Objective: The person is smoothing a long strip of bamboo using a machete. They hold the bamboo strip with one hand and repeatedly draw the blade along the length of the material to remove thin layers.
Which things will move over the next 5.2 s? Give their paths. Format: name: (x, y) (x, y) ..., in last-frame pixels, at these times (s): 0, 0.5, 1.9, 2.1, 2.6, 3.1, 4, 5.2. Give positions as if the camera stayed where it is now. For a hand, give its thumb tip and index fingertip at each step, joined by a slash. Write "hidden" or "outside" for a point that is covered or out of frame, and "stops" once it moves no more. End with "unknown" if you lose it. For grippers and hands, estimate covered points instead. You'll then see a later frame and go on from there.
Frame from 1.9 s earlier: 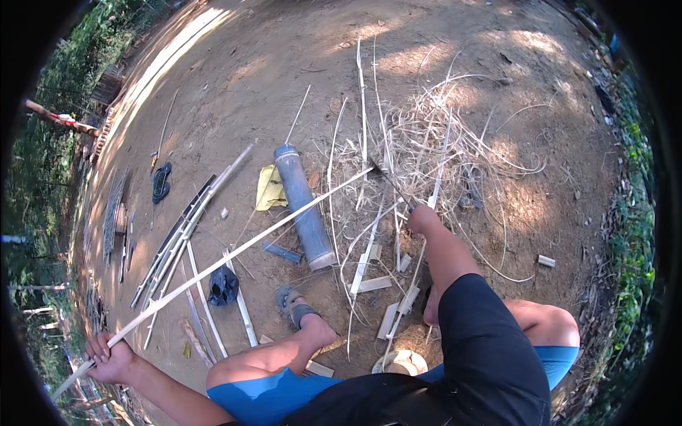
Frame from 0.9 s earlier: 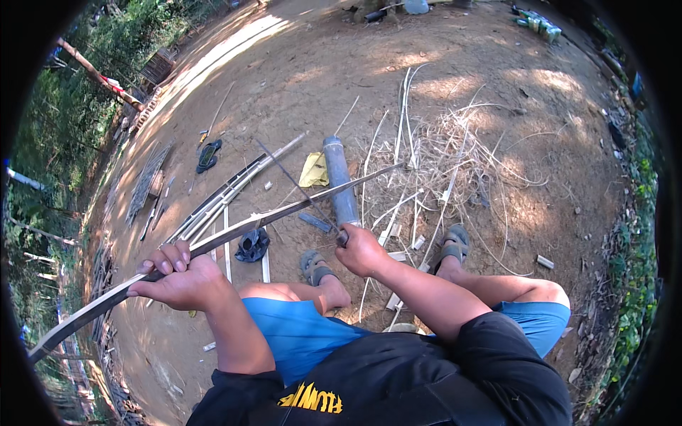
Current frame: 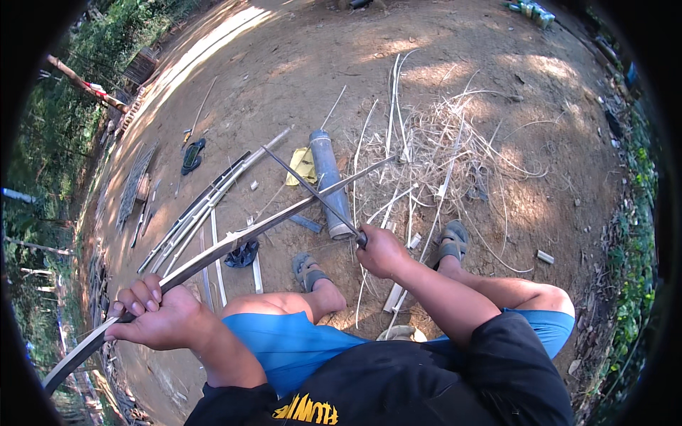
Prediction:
long bamboo strip: (213, 253) (225, 235) (244, 210) (246, 213) (238, 209) (243, 214) (243, 211) (178, 243)
machete: (319, 197) (294, 208) (401, 172) (385, 168) (407, 171) (288, 197) (374, 176) (388, 185)
left hand: (104, 335)/(117, 303) (92, 318)/(107, 289) (62, 269)/(83, 251) (61, 270)/(81, 252) (66, 265)/(85, 244) (77, 294)/(98, 275) (65, 275)/(85, 257) (95, 297)/(103, 277)
right hand: (359, 249)/(361, 240) (354, 245)/(352, 237) (415, 194)/(416, 194) (414, 197)/(414, 195) (414, 199)/(418, 202) (341, 235)/(339, 224) (399, 203)/(399, 200) (367, 201)/(365, 208)

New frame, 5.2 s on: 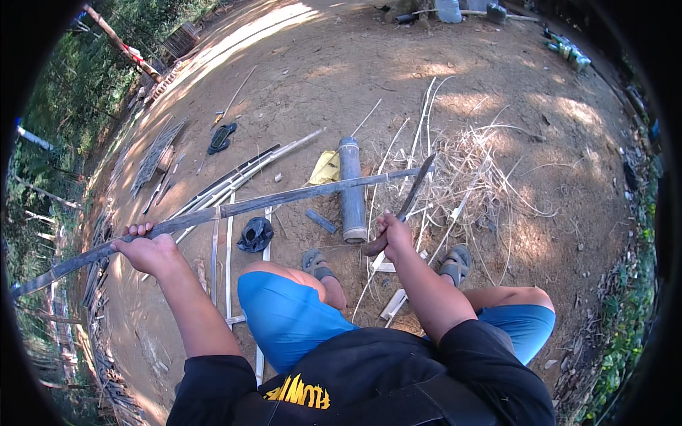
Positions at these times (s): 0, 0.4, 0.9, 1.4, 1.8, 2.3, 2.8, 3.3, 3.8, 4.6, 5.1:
long bamboo strip: (208, 214) (296, 197) (460, 147) (634, 207) hidden (142, 176) (167, 243) (208, 280) (224, 287) (235, 300) (242, 300)
machete: (409, 200) (458, 185) (584, 212) (649, 235) hidden (417, 110) (358, 184) (280, 223) (261, 236) (271, 230) (284, 234)
left hand: (113, 248)/(127, 230) (134, 249)/(146, 238) (224, 120)/(251, 102) (446, 176)/(443, 144) unknown
right hand: (387, 211)/(385, 217) (444, 172)/(432, 174) (580, 191)/(572, 192) (627, 194)/(625, 201) (534, 38)/(553, 52) (399, 178)/(413, 175) (363, 251)/(377, 240) (339, 288)/(340, 265) (331, 283)/(331, 266) (337, 293)/(336, 273) (346, 293)/(346, 274)

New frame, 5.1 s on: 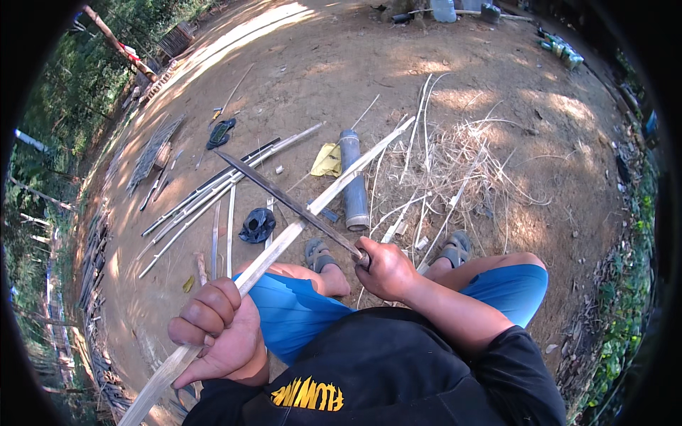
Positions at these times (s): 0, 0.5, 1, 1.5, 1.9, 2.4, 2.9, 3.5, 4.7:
long bamboo strip: (264, 261) (274, 250) (261, 236) (250, 246) (252, 248) (240, 219) (236, 205) (255, 199) (269, 162)
machete: (296, 209) (282, 217) (324, 182) (313, 196) (353, 176) (357, 170) (336, 173) (286, 186) (322, 154)
left hand: (177, 391)/(207, 341) (175, 394)/(203, 340) (138, 386)/(163, 337) (123, 401)/(144, 353) (123, 397)/(145, 350) (73, 383)/(85, 335) (133, 295)/(154, 243) (118, 305)/(147, 268) (66, 235)/(107, 203)
right hand: (357, 266)/(357, 247) (363, 259)/(360, 244) (372, 234)/(372, 227) (367, 234)/(366, 228) (393, 220)/(395, 214) (394, 212)/(393, 206) (375, 218)/(373, 210) (352, 227)/(349, 214) (375, 192)/(368, 185)

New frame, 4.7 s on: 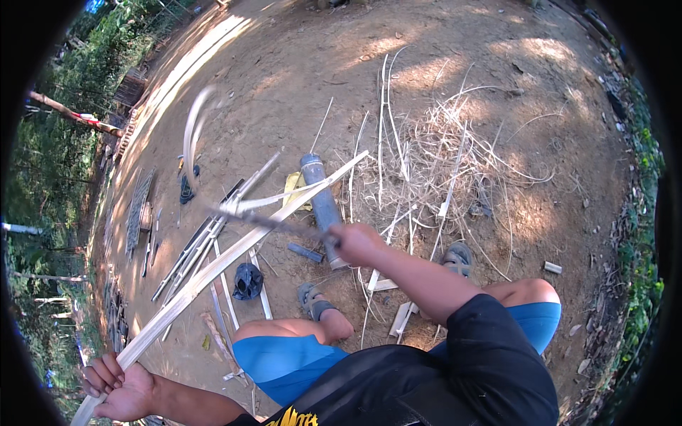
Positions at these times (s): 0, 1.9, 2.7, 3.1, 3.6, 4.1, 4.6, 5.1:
long bamboo strip: (213, 269) (245, 244) (136, 341) (181, 358) (227, 403) outside (233, 408) (237, 402)
machete: (272, 225) (385, 167) (412, 224) (373, 237) (330, 253) (339, 235) (321, 251) (300, 259)
left hand: (92, 412)/(103, 391) (64, 370)/(77, 360) (119, 389)/(115, 366) (196, 361)/(204, 325) (248, 393)/(251, 350) outside stops
right hand: (343, 250)/(334, 242) (405, 192)/(407, 193) (403, 249)/(405, 249) (384, 294)/(390, 285) (300, 300)/(314, 303) (340, 308)/(353, 300) (365, 305)/(366, 294) (370, 291)/(371, 281)

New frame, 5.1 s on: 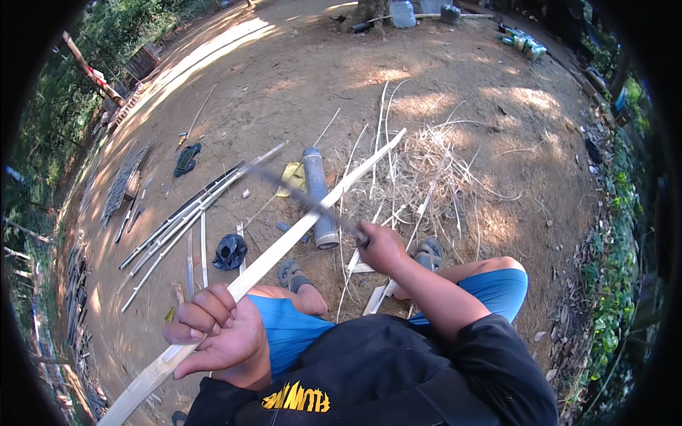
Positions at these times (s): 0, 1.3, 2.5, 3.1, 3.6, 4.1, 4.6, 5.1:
long bamboo strip: (250, 277) (267, 265) (247, 274) (234, 256) (226, 236) (265, 245) (268, 234) (282, 223)
machete: (309, 202) (360, 199) (353, 187) (259, 225) (270, 196) (259, 205) (334, 185) (308, 191)
left hand: (177, 377)/(202, 334) (178, 389)/(198, 348) (146, 395)/(168, 356) (89, 394)/(109, 361) (121, 361)/(101, 288) (147, 350)/(202, 297) (161, 342)/(209, 283) (155, 337)/(205, 279)
right hand: (364, 238)/(365, 231) (378, 237)/(379, 230) (366, 237)/(369, 228) (332, 264)/(332, 255) (324, 267)/(323, 244) (336, 275)/(337, 253) (359, 251)/(361, 240) (365, 240)/(366, 228)

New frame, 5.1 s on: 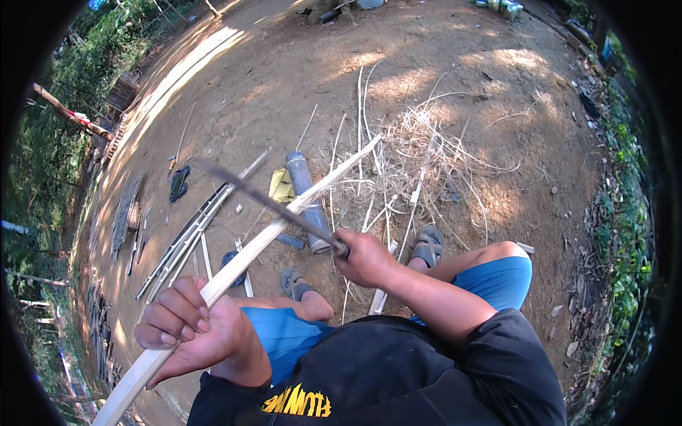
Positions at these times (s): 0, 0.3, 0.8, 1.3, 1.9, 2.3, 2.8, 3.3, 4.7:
long bamboo strip: (232, 271) (231, 256) (232, 236) (240, 210) (249, 200) (254, 197) (254, 195) (259, 201) (223, 197)
machete: (279, 210) (289, 194) (317, 180) (263, 195) (336, 155) (325, 164) (365, 151) (339, 164) (392, 178)
left hand: (147, 387)/(172, 338) (135, 374)/(158, 327) (118, 355)/(145, 316) (94, 319)/(122, 291) (78, 305)/(105, 275) (71, 288)/(98, 274) (66, 264)/(88, 259) (65, 264)/(82, 260) (89, 269)/(111, 250)
right hand: (346, 250)/(346, 236) (343, 240)/(344, 229) (348, 228)/(349, 220) (337, 216)/(335, 208) (360, 189)/(361, 185) (362, 189)/(361, 186) (380, 181)/(380, 177) (375, 182)/(373, 180) (379, 197)/(381, 199)

